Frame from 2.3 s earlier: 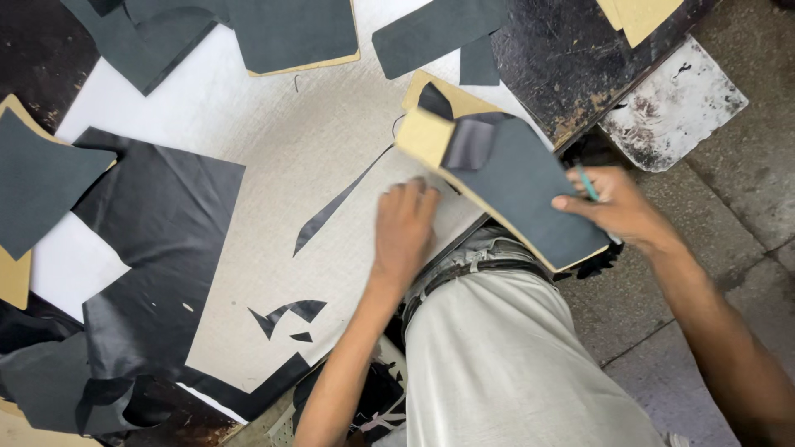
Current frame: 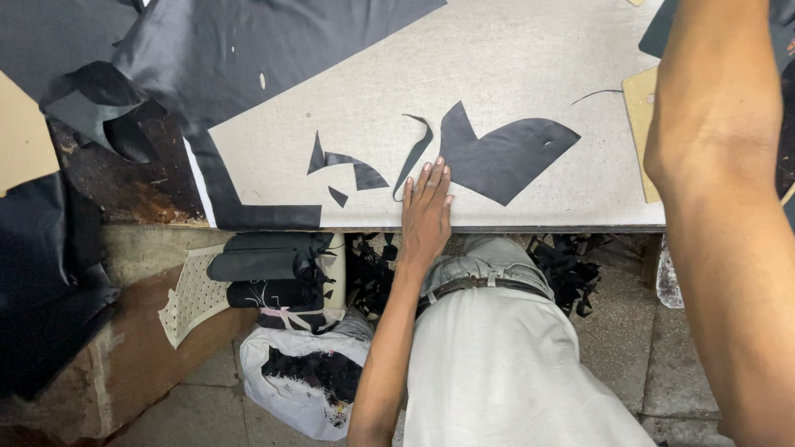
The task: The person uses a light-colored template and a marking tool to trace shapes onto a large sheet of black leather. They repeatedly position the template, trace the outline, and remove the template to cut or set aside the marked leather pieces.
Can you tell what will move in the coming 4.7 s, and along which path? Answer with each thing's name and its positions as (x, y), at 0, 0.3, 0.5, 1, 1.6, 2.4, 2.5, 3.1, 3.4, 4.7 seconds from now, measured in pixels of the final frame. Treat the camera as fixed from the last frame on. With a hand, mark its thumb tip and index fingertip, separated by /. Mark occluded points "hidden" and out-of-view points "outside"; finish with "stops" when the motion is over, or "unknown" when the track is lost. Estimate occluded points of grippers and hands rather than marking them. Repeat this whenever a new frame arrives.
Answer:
teal cutting knife: hidden (675, 18) (588, 154) (544, 183) (548, 217) (512, 120) (516, 115) hidden hidden (526, 198)
short rectangular yellow template: hidden hidden (512, 154) (492, 173) (497, 170) (529, 193) (534, 190) (495, 174) (498, 177) (468, 217)
left hand: (449, 195)/(448, 169) (448, 190)/(449, 171) (448, 183)/(449, 156) (448, 190)/(456, 166) (453, 185)/(461, 163) (512, 245)/(521, 189) (514, 247)/(527, 192) (504, 247)/(516, 204) (493, 247)/(516, 195) (439, 229)/(476, 204)

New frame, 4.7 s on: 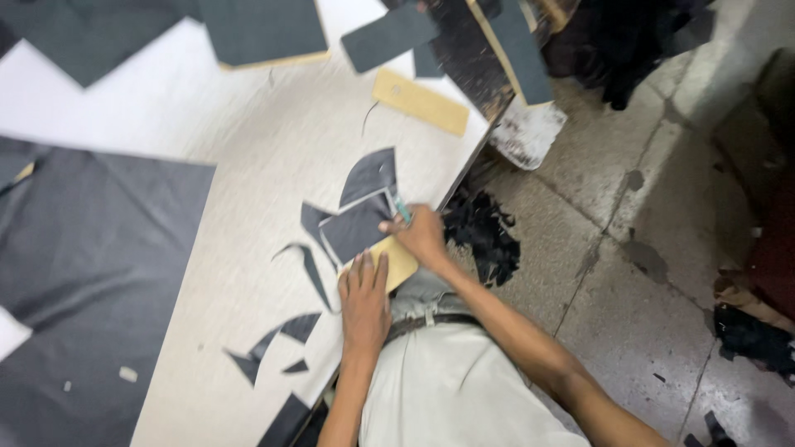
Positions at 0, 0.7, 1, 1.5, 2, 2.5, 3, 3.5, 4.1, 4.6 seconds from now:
teal cutting knife: (404, 211) (371, 140) outside (325, 158) (279, 241) (303, 204) (333, 180) (221, 336) (267, 336) (300, 337)
short rectangular yellow template: (388, 264) (253, 341) (279, 334) (274, 343) (331, 303) outside outside hidden hidden hidden
large black leather sheet: (99, 273) (99, 273) (99, 273) (99, 273) (99, 273) (99, 273) (99, 273) (79, 296) (76, 307) (98, 303)
pointed black leather offcut: (370, 176) (370, 176) (370, 176) (350, 176) (285, 256) (296, 231) (332, 214) hidden hidden hidden
rectangular cut leather piece: (358, 227) (354, 165) outside (256, 27) stops
thin looped leather scrap: (311, 271) (311, 271) (311, 271) (311, 271) (326, 269) (328, 248) (337, 243) hidden hidden hidden
curved angular leather scrap: (271, 341) (271, 341) (271, 341) (271, 341) (271, 341) (271, 341) (271, 341) (244, 362) (309, 293) (309, 293)
left hand: (381, 294)/(381, 251) (260, 353)/(255, 349) (286, 341)/(279, 347) (290, 335)/(280, 341) (342, 307)/(327, 304) outside outside outside outside (144, 401)/(135, 396)
right hand: (382, 225)/(400, 226) (364, 155)/(368, 148) outside (337, 176)/(321, 153) (303, 256)/(264, 233) (312, 220)/(316, 203) (329, 201)/(334, 179) (230, 337)/(215, 332) (375, 268)/(374, 254) (312, 349)/(307, 341)

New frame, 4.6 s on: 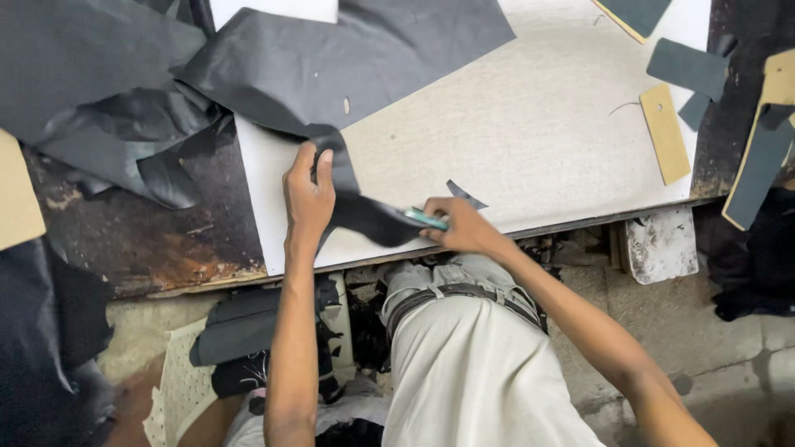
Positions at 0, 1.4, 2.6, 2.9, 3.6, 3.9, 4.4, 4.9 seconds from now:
teal cutting knife: (427, 220) (653, 163) (566, 139) (566, 144) (552, 158) (549, 161) (558, 160) (525, 131)
long rectangular yellow template: (665, 134) (641, 134) (513, 123) (502, 146) (510, 142) (499, 141) stops
large black leather sheet: (354, 68) (412, 44) (387, 52) (383, 52) (418, 60) stops
left hand: (329, 151)/(322, 144) (465, 211)/(454, 199) (458, 159)/(460, 130) (438, 135)/(417, 111) (455, 188)/(452, 161) (438, 181)/(437, 158) (447, 180)/(445, 163) (505, 199)/(483, 160)
right hand: (427, 236)/(427, 227) (632, 175)/(656, 160) (541, 145)/(552, 127) (539, 149)/(548, 135) (528, 159)/(545, 137) (531, 162)/(538, 142) (536, 162)/(542, 163) (532, 141)/(524, 124)

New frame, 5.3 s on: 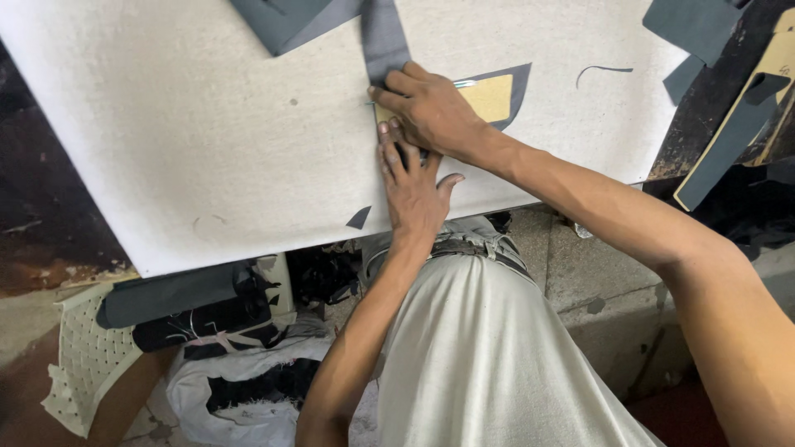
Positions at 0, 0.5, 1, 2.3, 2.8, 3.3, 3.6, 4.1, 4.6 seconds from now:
teal cutting knife: (462, 84) (611, 90) (496, 93) (525, 126) (528, 124) (465, 160) (456, 148) (595, 151) (583, 160)
long rectangular yellow template: (478, 99) (429, 109) (423, 112) (435, 111) (437, 112) (449, 115) (452, 111) (454, 110) (504, 124)
left hand: (464, 173)/(437, 130) (460, 162)/(457, 103) (456, 154)/(474, 94) (376, 153)/(381, 139) (377, 154)/(384, 142) (374, 140)/(412, 99) (384, 148)/(429, 93) (442, 144)/(443, 84) (490, 140)/(483, 124)
right hand: (393, 116)/(374, 88) (547, 99)/(535, 67) (497, 112)/(502, 88) (496, 127)/(500, 121) (497, 126)/(503, 121) (411, 167)/(386, 145) (401, 169)/(379, 154) (543, 142)/(526, 119) (580, 168)/(579, 157)

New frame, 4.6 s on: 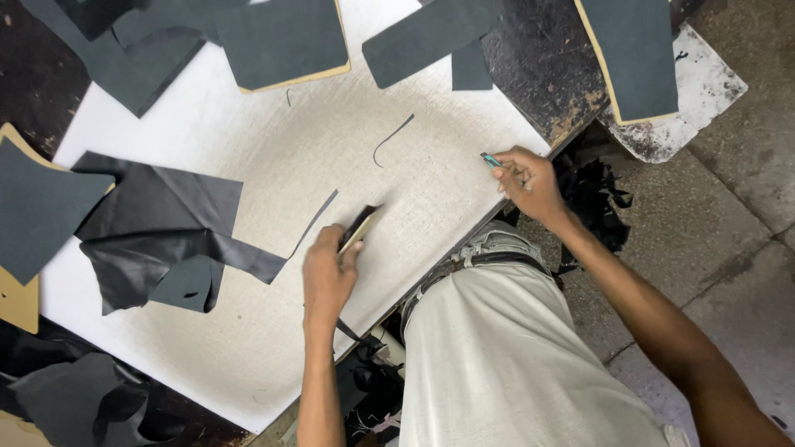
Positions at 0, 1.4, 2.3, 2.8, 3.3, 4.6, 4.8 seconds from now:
teal cutting knife: (493, 161) (291, 236) (213, 162) (391, 150) (425, 176) (417, 184) (381, 227)
long rectangular yellow template: (356, 232) (428, 51) stops
large black leather sheet: (161, 230) (161, 230) (189, 253) (284, 248) (307, 266) (301, 273) (292, 278)
long cut leather strip: (355, 223) (444, 69) stops
left hand: (360, 246)/(351, 236) (292, 319)/(282, 305) (236, 389)/(246, 392) (249, 361)/(259, 364) (276, 385)/(268, 386) (206, 309)/(173, 299) (198, 308)/(165, 300)
right hand: (495, 171)/(488, 161) (291, 253)/(294, 237) (200, 183)/(224, 166) (376, 155)/(396, 166) (405, 180)/(413, 184) (398, 197)/(410, 187) (366, 228)/(355, 208)

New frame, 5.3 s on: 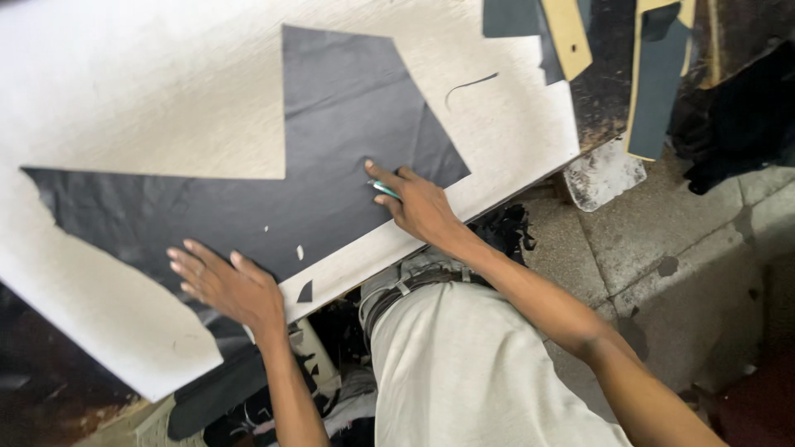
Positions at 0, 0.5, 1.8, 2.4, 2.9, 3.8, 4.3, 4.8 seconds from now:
teal cutting knife: (386, 190) (676, 81) (709, 38) (584, 61) (472, 81) (452, 141) (446, 151) (451, 144)
tapered curved yellow template: hidden outside outside (671, 39) (414, 96) (381, 99) (365, 186) (368, 198)
dark green shaped leather piece: (658, 84) (673, 66) (641, 81) (615, 86) stops
yellow template with handwritten marking: hidden outside (683, 39) (667, 75) stops
left hand: (232, 253)/(185, 245) (271, 275)/(233, 269) (268, 271)/(232, 261) (268, 271)/(232, 260) (262, 278)/(231, 261) (311, 257)/(282, 241) (315, 256)/(294, 245) (315, 258)/(287, 248)
right hand: (380, 201)/(372, 167) (633, 90)/(663, 86) (679, 49)/(681, 31) (663, 26)/(674, 12) (448, 84)/(445, 71) (423, 182)/(454, 141) (434, 169)/(422, 152) (431, 169)/(428, 155)

